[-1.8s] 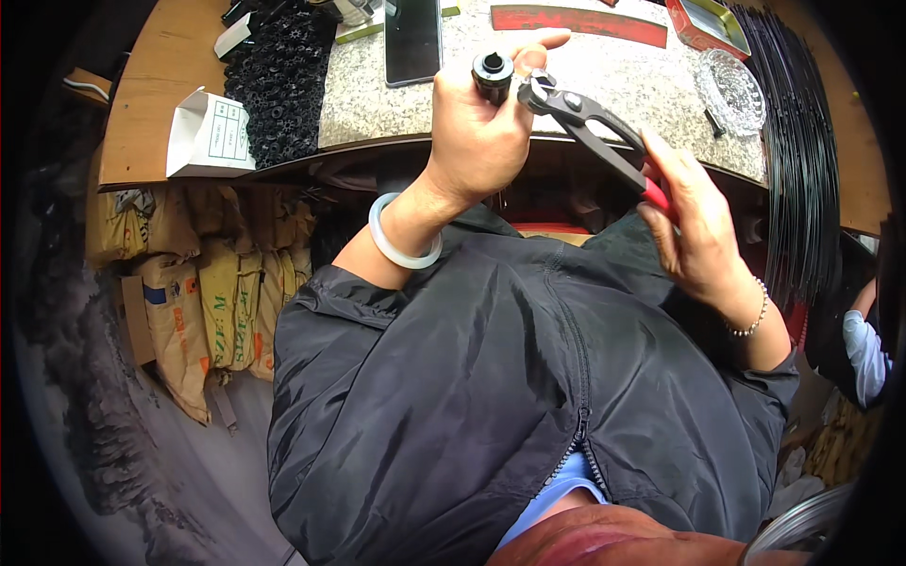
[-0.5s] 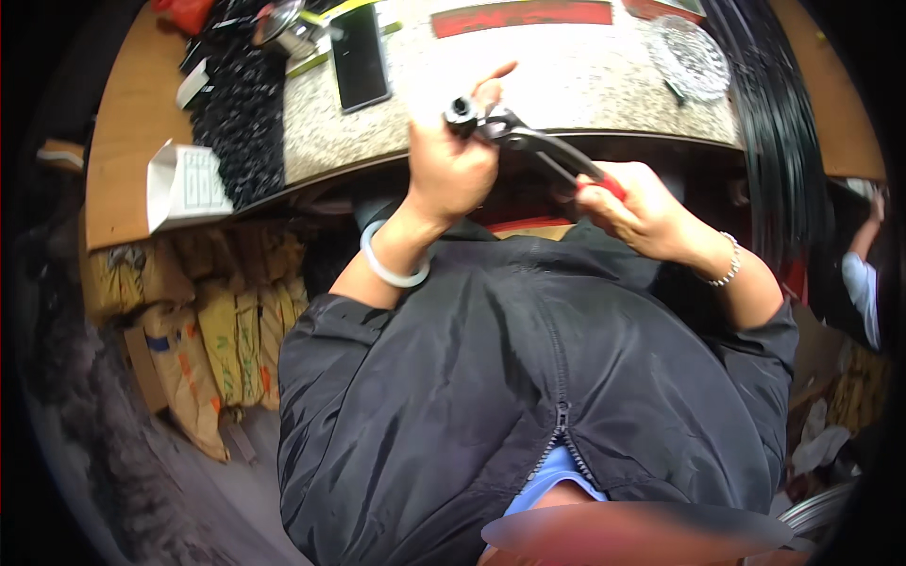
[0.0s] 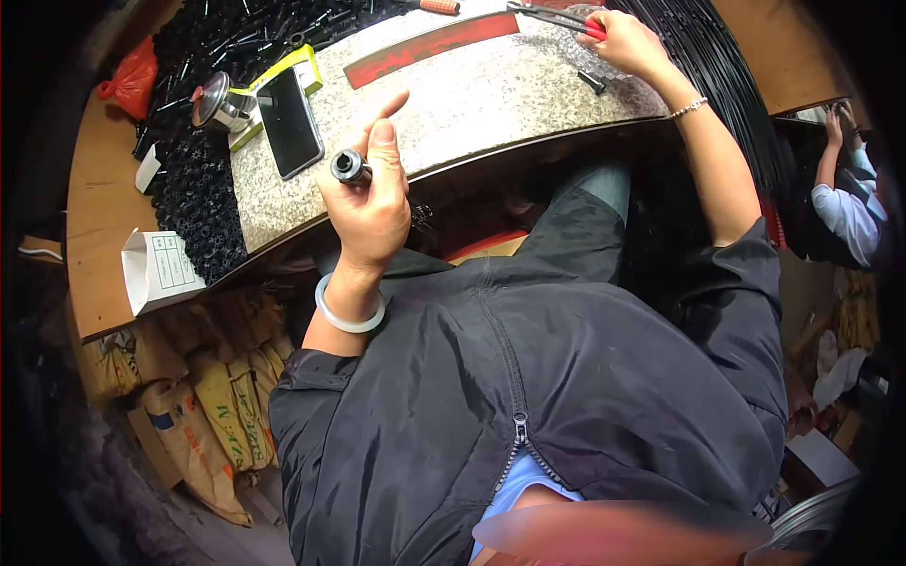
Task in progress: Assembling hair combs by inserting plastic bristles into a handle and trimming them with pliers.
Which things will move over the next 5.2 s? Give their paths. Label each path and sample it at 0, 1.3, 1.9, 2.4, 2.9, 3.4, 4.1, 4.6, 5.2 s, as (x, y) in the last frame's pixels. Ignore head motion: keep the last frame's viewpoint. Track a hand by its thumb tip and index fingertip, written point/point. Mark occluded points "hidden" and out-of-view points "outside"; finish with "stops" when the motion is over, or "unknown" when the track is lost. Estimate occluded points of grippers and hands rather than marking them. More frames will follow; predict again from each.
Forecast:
red-handled pliers: (559, 18) (458, 269) (442, 276) (418, 76) (451, 146) (435, 157) (482, 110) (482, 88) (493, 87)
black rib assembly with cylindrical hub: (351, 168) (392, 163) (390, 164) (356, 156) (345, 138) (332, 138) (303, 142) (472, 56) (370, 334)
left hand: (383, 126)/(400, 101) (428, 126)/(453, 115) (440, 141)/(443, 104) (390, 110)/(418, 93) (373, 108)/(399, 97) (361, 102)/(389, 90) (339, 93)/(353, 71) (448, 182)/(422, 157) (410, 378)/(390, 377)
right hand: (580, 39)/(587, 24) (434, 177)/(435, 154) (404, 181)/(406, 158) (421, 123)/(405, 91) (524, 178)/(496, 156) (498, 173)/(500, 179) (522, 131)/(503, 96) (515, 110)/(511, 87) (531, 86)/(526, 69)

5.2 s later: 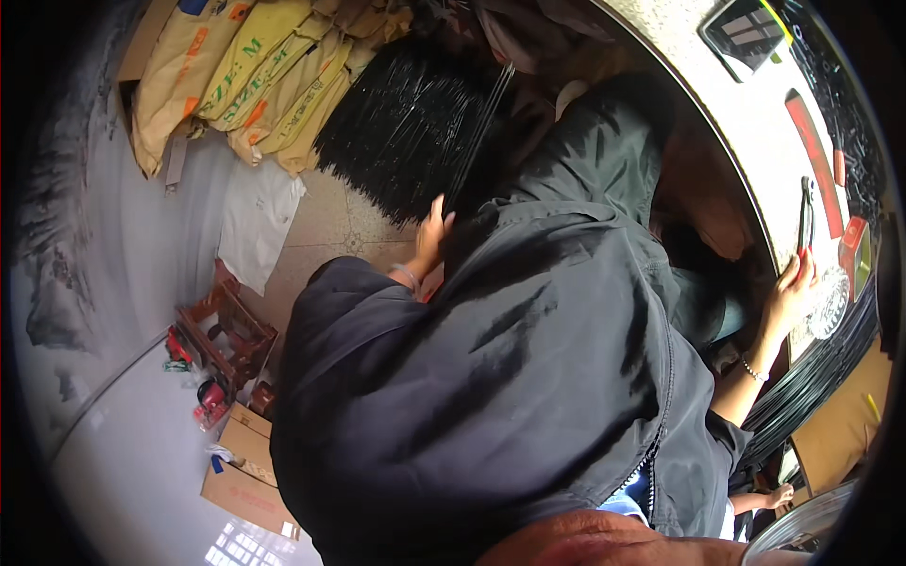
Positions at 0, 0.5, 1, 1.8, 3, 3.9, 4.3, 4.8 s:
bunch of thin black ribs: hidden hidden hidden hidden hidden (842, 358) (839, 432) hidden
left hand: (452, 208)/(439, 187) (493, 121)/(492, 91) (852, 162)/(850, 150) unknown
right hand: (797, 257)/(805, 248) (792, 261)/(802, 251) (794, 234)/(803, 235) (799, 241)/(804, 241) (812, 350)/(812, 361) (820, 400)/(817, 407) (822, 459)/(818, 467) (863, 391)/(866, 391)

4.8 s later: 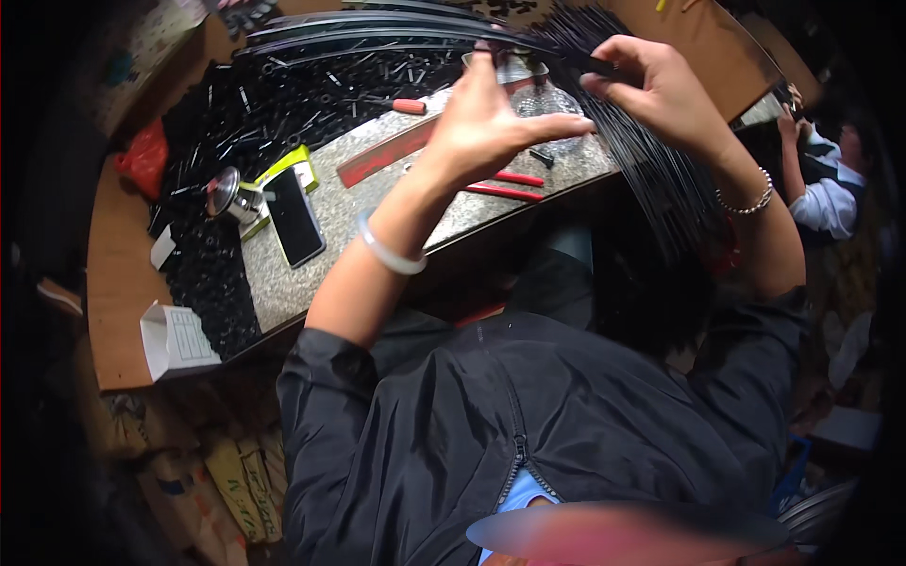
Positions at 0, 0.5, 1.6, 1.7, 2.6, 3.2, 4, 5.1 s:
bunch of thin black ribs: (460, 34) (363, 97) (314, 127) (316, 126) (351, 133) (371, 138) (405, 133) (417, 233)
left hand: (565, 126)/(501, 38) (354, 91)/(337, 58) (280, 111)/(283, 79) (287, 110)/(290, 79) (356, 114)/(356, 79) (388, 114)/(387, 70) (423, 143)/(430, 126) (443, 247)/(458, 229)
right hand: (593, 78)/(597, 68) (585, 199)/(573, 173) (709, 155)/(703, 155) (703, 152)/(696, 152) (616, 181)/(603, 175) (610, 93)/(588, 77) (547, 214)/(524, 235) (494, 214)/(495, 192)

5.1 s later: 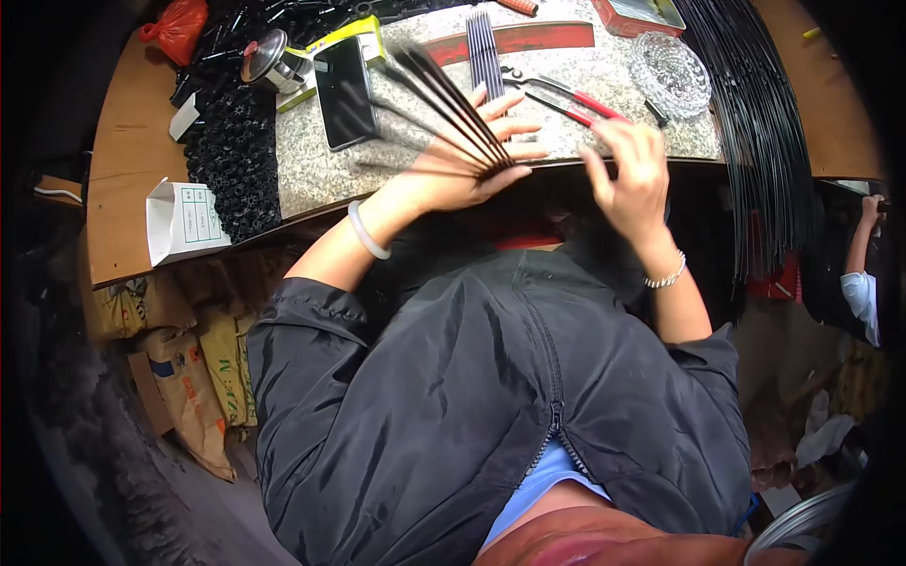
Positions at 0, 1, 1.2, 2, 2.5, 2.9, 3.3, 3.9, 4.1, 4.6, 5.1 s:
bunch of thin black ribs: (493, 144) (505, 160) stops
left hand: (519, 170)/(543, 155) (524, 183)/(568, 172) (513, 176)/(568, 174) (511, 172)/(570, 170) stops
right hand: (587, 152)/(597, 130) (625, 6)/(628, 2) (619, 7)/(620, 2) (501, 17)/(499, 15) (495, 20)/(497, 16) (498, 17)/(497, 16) (493, 15)/(486, 13) (483, 3)/outside outside (626, 9)/(630, 6) outside

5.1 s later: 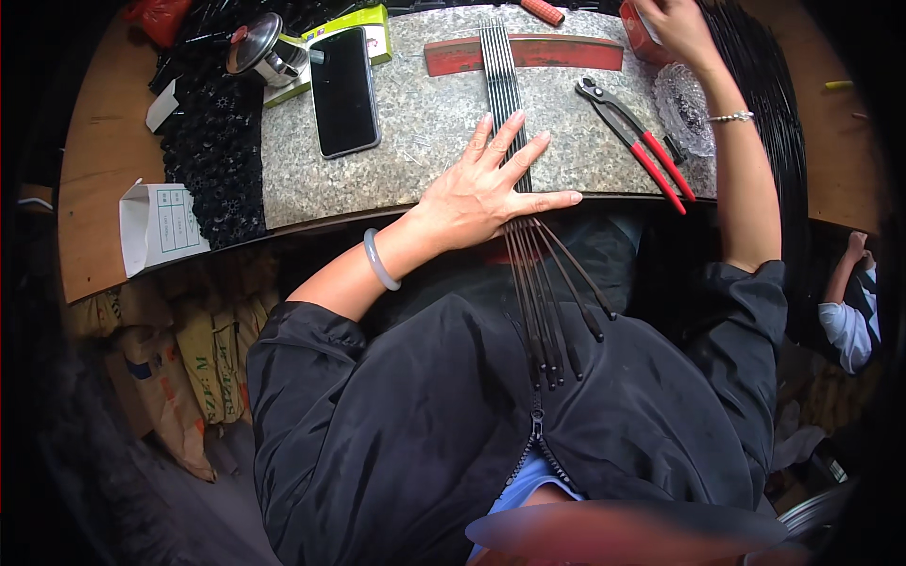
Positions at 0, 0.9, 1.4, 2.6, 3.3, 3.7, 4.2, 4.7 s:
bunch of thin black ribs: (518, 187) (518, 189) (518, 186) (513, 172) (543, 236) (558, 253) (560, 261) (565, 277)
thin metal wire: hidden hidden hidden hidden hidden (641, 272) (634, 279) (622, 282)
left hand: (526, 202)/(583, 198) (523, 200)/(580, 196) (530, 216)/(576, 195) (522, 224)/(576, 188) (589, 259)/(620, 220) (594, 271)/(612, 241) (608, 289)/(611, 251) (604, 307)/(633, 264)
right hand: (634, 7)/(637, 6) (518, 9)/(536, 22) (510, 17)/(521, 19) (659, 30)/(661, 24) (701, 117)/(696, 92) (684, 273)/(691, 277) (679, 280)/(685, 285) (656, 292)/(665, 287)

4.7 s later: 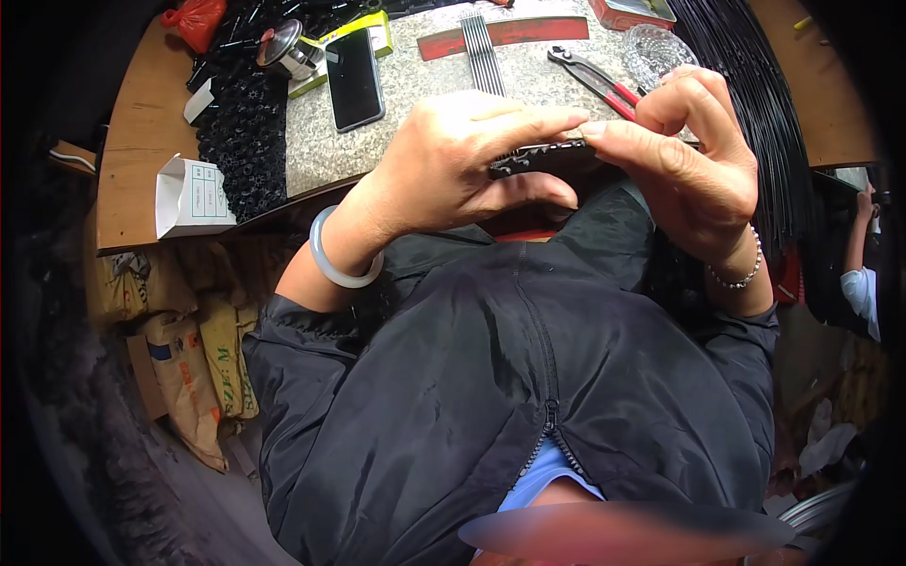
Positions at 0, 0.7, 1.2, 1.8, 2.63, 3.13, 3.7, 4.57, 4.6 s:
bunch of thin black ribs: (524, 153) (539, 163) (516, 134) (673, 211) (529, 175) (561, 178) (544, 264) (560, 275) (559, 276)
black plastic tube piece: (648, 97) (648, 97) (648, 97) (648, 97) (648, 97) (648, 97) (648, 97) (677, 119) (677, 118)
thin metal wire: (572, 143) hidden hidden hidden hidden hidden hidden (610, 143) (608, 143)
left hand: (569, 182)/(582, 132) (558, 190)/(561, 143) (497, 173)/(541, 95) (582, 206)/(578, 152) (589, 85)/outside (591, 242)/(649, 153) (390, 6)/outside (645, 107)/(652, 101) (647, 105)/(654, 98)
right hand: (616, 161)/(605, 129) (581, 174)/(577, 132) (561, 207)/(571, 94) (777, 238)/(746, 233) (502, 171)/(496, 180) (570, 149)/(541, 157) (560, 144)/(528, 177) (576, 148)/(536, 181) (575, 148)/(536, 181)

